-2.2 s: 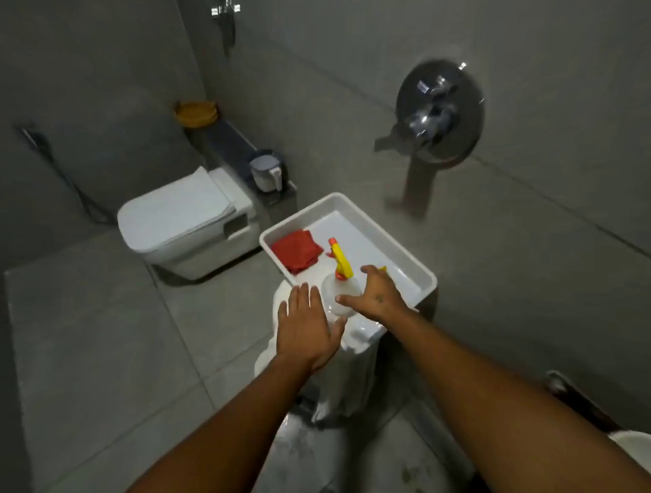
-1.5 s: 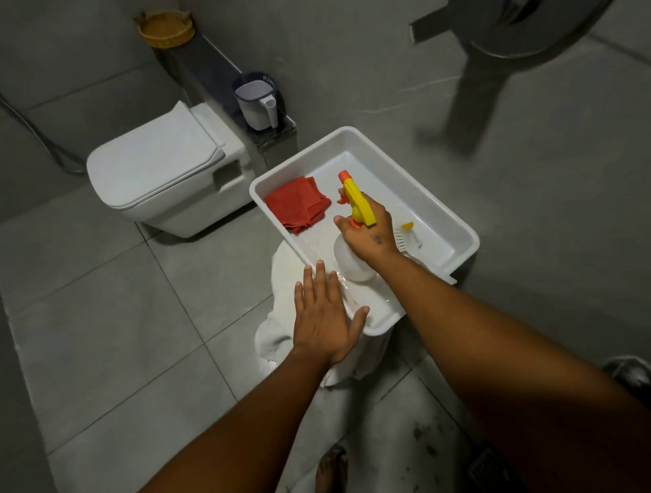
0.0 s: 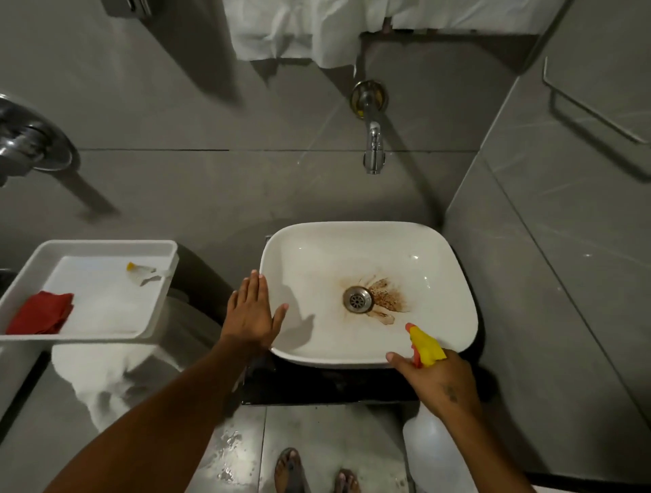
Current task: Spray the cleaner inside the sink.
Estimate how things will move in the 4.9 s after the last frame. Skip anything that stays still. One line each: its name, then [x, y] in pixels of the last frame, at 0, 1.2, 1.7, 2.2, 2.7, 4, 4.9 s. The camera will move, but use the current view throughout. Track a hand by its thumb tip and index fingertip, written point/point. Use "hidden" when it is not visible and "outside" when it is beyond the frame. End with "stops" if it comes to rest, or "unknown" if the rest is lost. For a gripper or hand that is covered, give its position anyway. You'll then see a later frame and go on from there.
clear spray bottle with yellow and red trigger: [435, 422] [462, 360] [447, 333] [407, 322] [382, 334] [484, 427] [455, 364]
right hand: [390, 354]/[405, 326] [443, 288]/[464, 282] [427, 264]/[447, 265] [385, 253]/[399, 251] [341, 271]/[355, 263] [416, 353]/[434, 330] [414, 298]/[423, 289]

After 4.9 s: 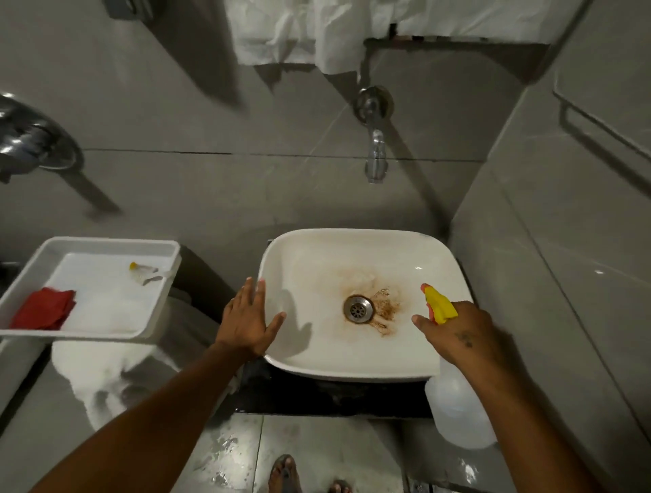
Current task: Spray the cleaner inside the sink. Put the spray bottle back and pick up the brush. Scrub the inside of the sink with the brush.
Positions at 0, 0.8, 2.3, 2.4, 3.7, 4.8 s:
clear spray bottle with yellow and red trigger: [456, 384] [111, 276] [114, 294] stops
white scrub brush with yellow tip: [145, 273] hidden [219, 252] [275, 268] [390, 314] [365, 307]
left hand: [284, 310]/[258, 279] [137, 318]/[115, 318] [239, 298]/[225, 282] [269, 306]/[249, 285] [288, 314]/[262, 280] [290, 313]/[262, 279]
right hand: [414, 313]/[425, 303] [63, 269]/[88, 265] [249, 262]/[254, 258] [297, 278]/[303, 276] [403, 330]/[403, 332] [373, 327]/[371, 327]

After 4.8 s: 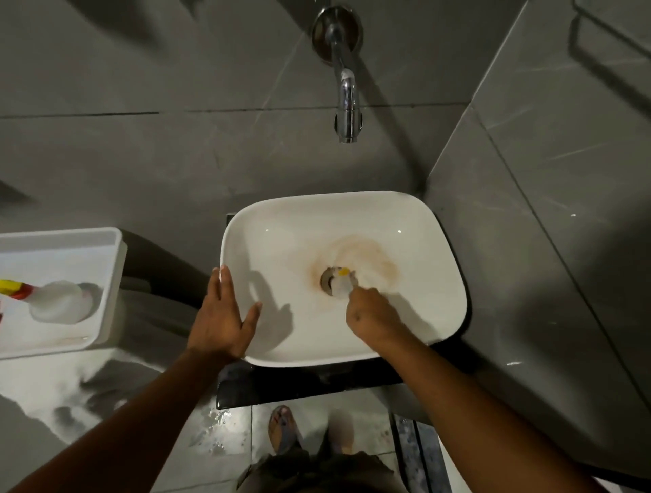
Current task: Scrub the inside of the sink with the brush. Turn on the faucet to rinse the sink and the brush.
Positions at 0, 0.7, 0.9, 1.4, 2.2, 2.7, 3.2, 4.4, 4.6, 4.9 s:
white scrub brush with yellow tip: [346, 285] [370, 282] [367, 247] [333, 293] [363, 276] [354, 246] [363, 235] [357, 241] [350, 251] [366, 238]
left hand: [262, 301]/[224, 266] [263, 299]/[226, 264] [262, 300]/[225, 264] [261, 299]/[225, 263] [262, 299]/[224, 264] [333, 191]/[288, 168] [367, 111]/[359, 127] [365, 130]/[372, 121] [364, 125]/[372, 120] [368, 130]/[372, 127]
right hand: [355, 302]/[353, 301] [385, 303]/[382, 301] [379, 264]/[380, 265] [355, 316]/[347, 312] [375, 295]/[371, 289] [369, 265]/[361, 254] [377, 252]/[372, 241] [376, 272]/[364, 276] [376, 279]/[366, 286] [378, 273]/[366, 266]

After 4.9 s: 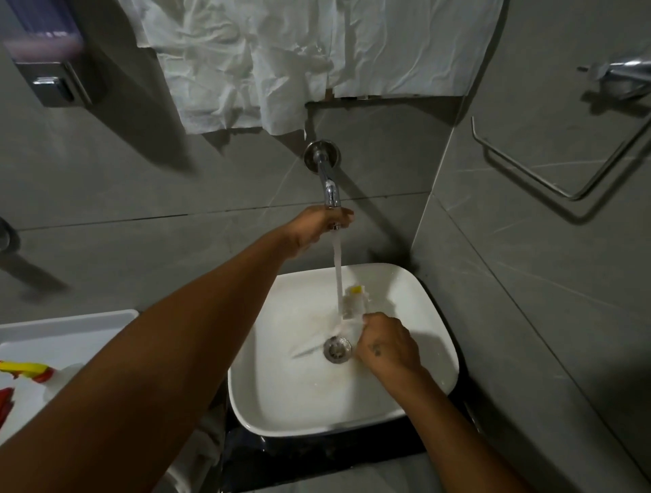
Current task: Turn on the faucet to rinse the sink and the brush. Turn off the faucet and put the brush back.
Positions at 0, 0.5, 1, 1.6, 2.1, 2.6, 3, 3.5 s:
white scrub brush with yellow tip: [356, 305] [342, 317] [351, 313] [346, 312] [355, 316] [196, 296] [93, 348] [93, 348]
left hand: [349, 220]/[352, 217] [341, 215]/[344, 219] [343, 214]/[344, 218] [345, 213]/[342, 221] [339, 255]/[313, 246] [169, 335]/[138, 326] [83, 409]/[53, 420] [90, 405]/[57, 420]
right hand: [369, 336]/[359, 330] [356, 339]/[354, 333] [368, 331]/[363, 328] [368, 330]/[359, 327] [376, 334]/[368, 328] [212, 306]/[215, 300] [111, 348]/[113, 350] [108, 356]/[117, 337]

